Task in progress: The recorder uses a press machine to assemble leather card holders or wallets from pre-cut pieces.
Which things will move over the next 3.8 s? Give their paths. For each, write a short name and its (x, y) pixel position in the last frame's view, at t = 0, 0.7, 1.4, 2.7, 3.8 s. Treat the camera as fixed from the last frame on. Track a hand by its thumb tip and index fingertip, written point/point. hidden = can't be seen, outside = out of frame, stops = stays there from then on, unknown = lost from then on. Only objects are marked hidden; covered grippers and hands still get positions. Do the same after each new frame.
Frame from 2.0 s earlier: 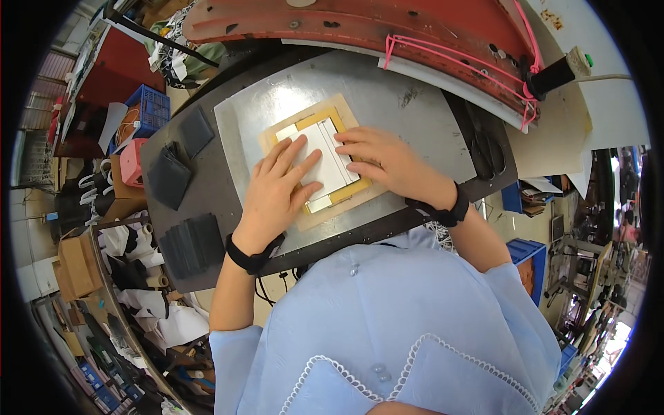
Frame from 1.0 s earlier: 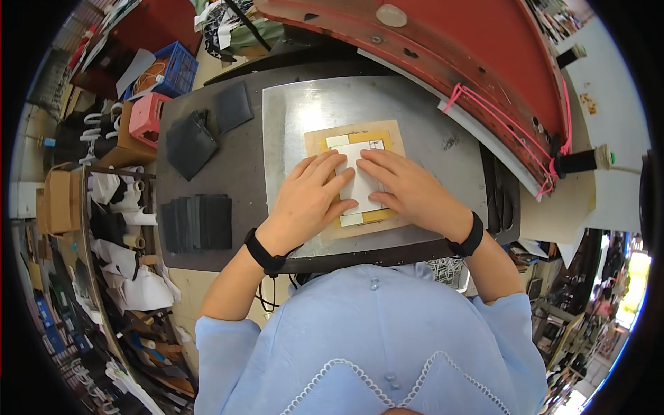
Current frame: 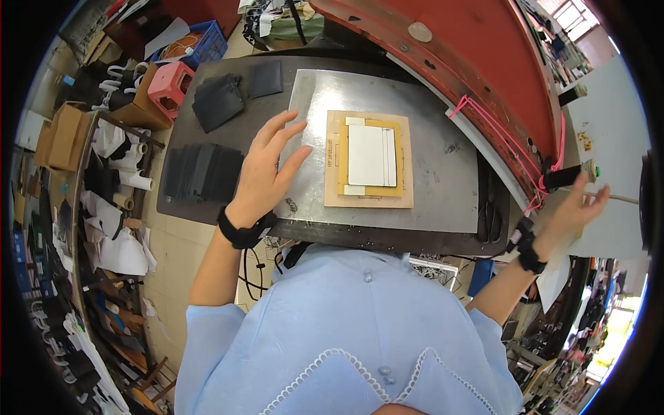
red swing-arm press head: (493, 67) (487, 71) (435, 134) (402, 124) (503, 97)
left hand: (307, 151)/(303, 127) (340, 233)/(348, 221) (355, 311)/(374, 202) (144, 244)/(243, 192) (348, 155)/(338, 138)
right hand: (584, 174)/(603, 186) (551, 179)/(564, 176) (589, 213)/(588, 185) (589, 232)/(554, 167) (573, 196)/(584, 186)

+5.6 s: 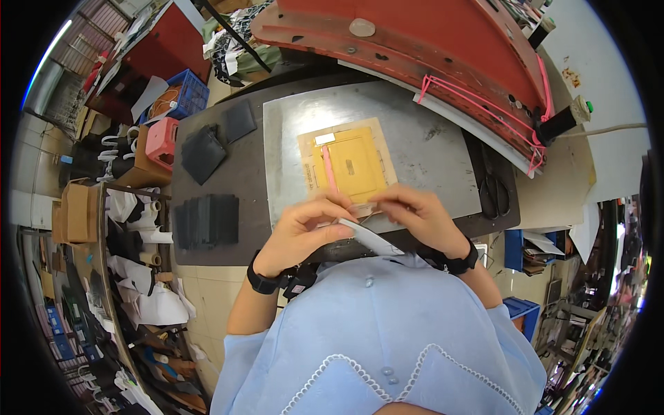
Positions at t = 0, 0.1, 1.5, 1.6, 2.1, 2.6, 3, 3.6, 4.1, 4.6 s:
black and white card holder: (369, 238) (364, 228) (362, 206) (357, 207) (358, 204) (291, 213) (229, 216) stops
black and white card holder: hidden hidden hidden hidden hidden (197, 159) (197, 159) (207, 151) (196, 152) (349, 227)
thin leather trim strip: (368, 212) (368, 181) hidden hidden hidden hidden hidden hidden hidden hidden
left hand: (345, 237)/(352, 210) (336, 230)/(340, 213) (315, 227)/(310, 193) (319, 230)/(308, 193) (319, 217)/(309, 188) (271, 218)/(274, 209) (215, 226)/(220, 219) (216, 169)/(197, 143) (194, 163)/(184, 159) (325, 242)/(341, 242)
right hand: (385, 207)/(372, 193) (401, 180)/(393, 174) (390, 201)/(383, 193) (385, 204)/(379, 195) (387, 208)/(377, 197) (345, 238)/(330, 221) (341, 232)/(330, 225) (350, 219)/(339, 210) (358, 215)/(348, 208) (368, 202)/(357, 211)

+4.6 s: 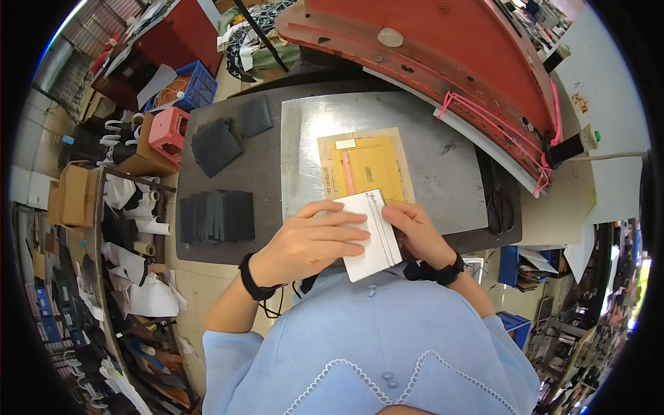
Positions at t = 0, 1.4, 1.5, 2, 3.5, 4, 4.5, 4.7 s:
black and white card holder: (368, 234) (368, 175) stops
left hand: (343, 247)/(359, 249) (351, 202)/(350, 169) (350, 201)/(350, 168) (349, 200)/(353, 168) (360, 204)/(364, 174) (362, 205)/(364, 174) (359, 185)/(363, 159) (310, 172)/(303, 145)
right hand: (384, 211)/(372, 219) (388, 179)/(390, 155) (390, 184)/(390, 159) (389, 185)/(385, 172) (389, 194)/(386, 173) (383, 205)/(378, 182) (386, 188)/(377, 166) (506, 144)/(532, 121)

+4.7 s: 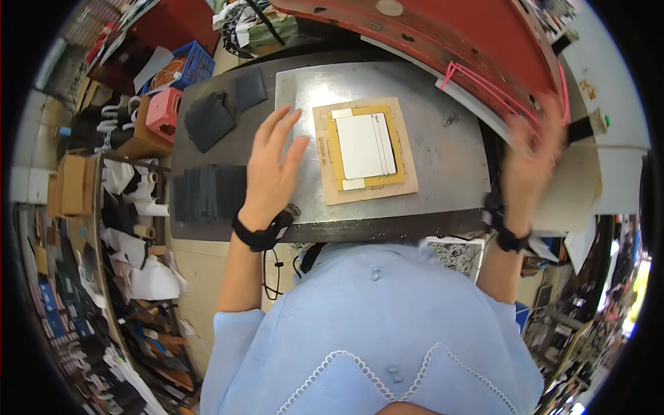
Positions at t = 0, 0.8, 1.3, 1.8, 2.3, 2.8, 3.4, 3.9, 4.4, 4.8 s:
red swing-arm press head: (482, 44) (477, 41) (456, 86) (425, 108) (385, 89) (386, 97) (438, 108) (483, 67) (483, 42) (483, 42)
left hand: (304, 142)/(297, 113) (323, 239)/(327, 224) (391, 283)/(408, 228) (142, 273)/(266, 222) (168, 244)/(222, 215) (157, 267)/(236, 215) (448, 335)/(456, 181) (352, 173)/(346, 155) (342, 147)/(332, 139) (350, 142)/(339, 130)
right hand: (514, 118)/(541, 97) (570, 130)/(575, 128) (568, 214)/(581, 185) (607, 185)/(588, 134) (581, 178)/(560, 169) (586, 199)/(559, 137) (616, 157)/(615, 141) (600, 177)/(584, 141) (411, 185)/(412, 158) (386, 189)/(384, 164)

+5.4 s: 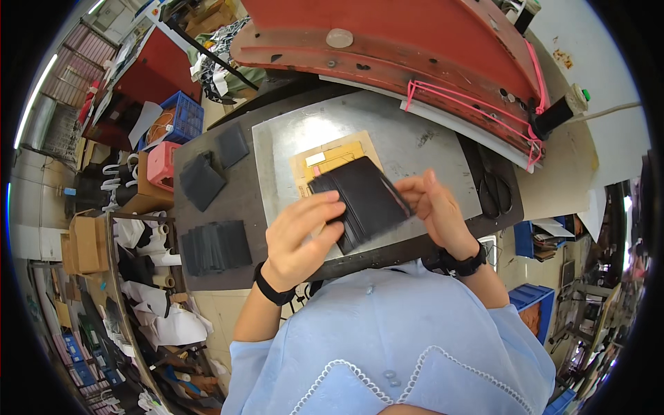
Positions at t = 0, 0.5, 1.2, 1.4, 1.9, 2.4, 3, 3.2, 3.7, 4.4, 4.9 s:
black and white card holder: (360, 203) (358, 193) (326, 185) (337, 184) (378, 236) (360, 231) (351, 203) (315, 216) (238, 240) stops
black and white card holder: (202, 182) (202, 182) (202, 182) (202, 182) (202, 182) (202, 182) (202, 182) (202, 182) (202, 182) (208, 178) (203, 195)
thin leather trim strip: hidden hidden (405, 155) (427, 185) hidden hidden hidden hidden hidden hidden hidden
left hand: (333, 225)/(337, 224) (321, 222)/(317, 212) (301, 209)/(298, 206) (303, 194)/(305, 191) (366, 217)/(379, 202) (331, 234)/(319, 191) (291, 217)/(297, 211) (298, 218)/(307, 214) (226, 248)/(233, 244) (210, 196)/(196, 179) (199, 209)/(198, 196)
right hand: (411, 182)/(390, 184) (388, 196)/(383, 191) (409, 192)/(398, 190) (452, 216)/(447, 210) (497, 242)/(493, 235) (389, 228)/(384, 222) (374, 220)/(372, 205) (342, 242)/(327, 234) (328, 237)/(319, 230) (343, 234)/(336, 226) (360, 229)/(353, 221)

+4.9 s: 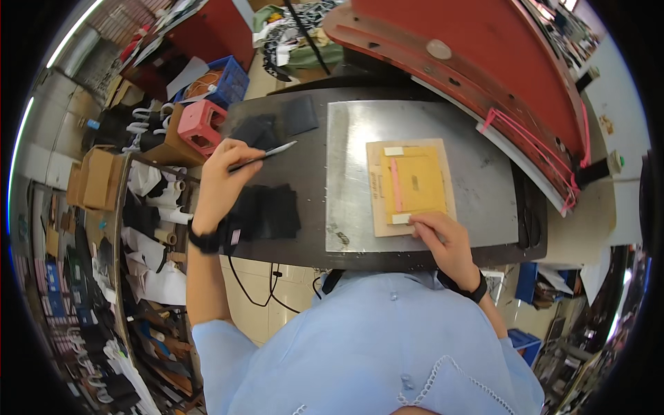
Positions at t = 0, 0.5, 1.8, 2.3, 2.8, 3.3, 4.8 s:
red swing-arm press head: (505, 73) (505, 73) (505, 73) (505, 73) (505, 73) (505, 73) (516, 86)
black and white card holder: (265, 155) (414, 212) (411, 183) (410, 184) (411, 184) stops
left hand: (256, 168)/(259, 154) (383, 218)/(402, 201) (393, 206)/(394, 181) (401, 208)/(405, 176) (399, 209)/(404, 180) (396, 209)/(408, 181) (369, 244)/(375, 235)
right hand: (419, 228)/(414, 218) (435, 216)/(427, 221) (426, 187)/(430, 161) (425, 188)/(423, 169) (425, 202)/(421, 178) (431, 209)/(426, 191) (590, 151)/(597, 146)

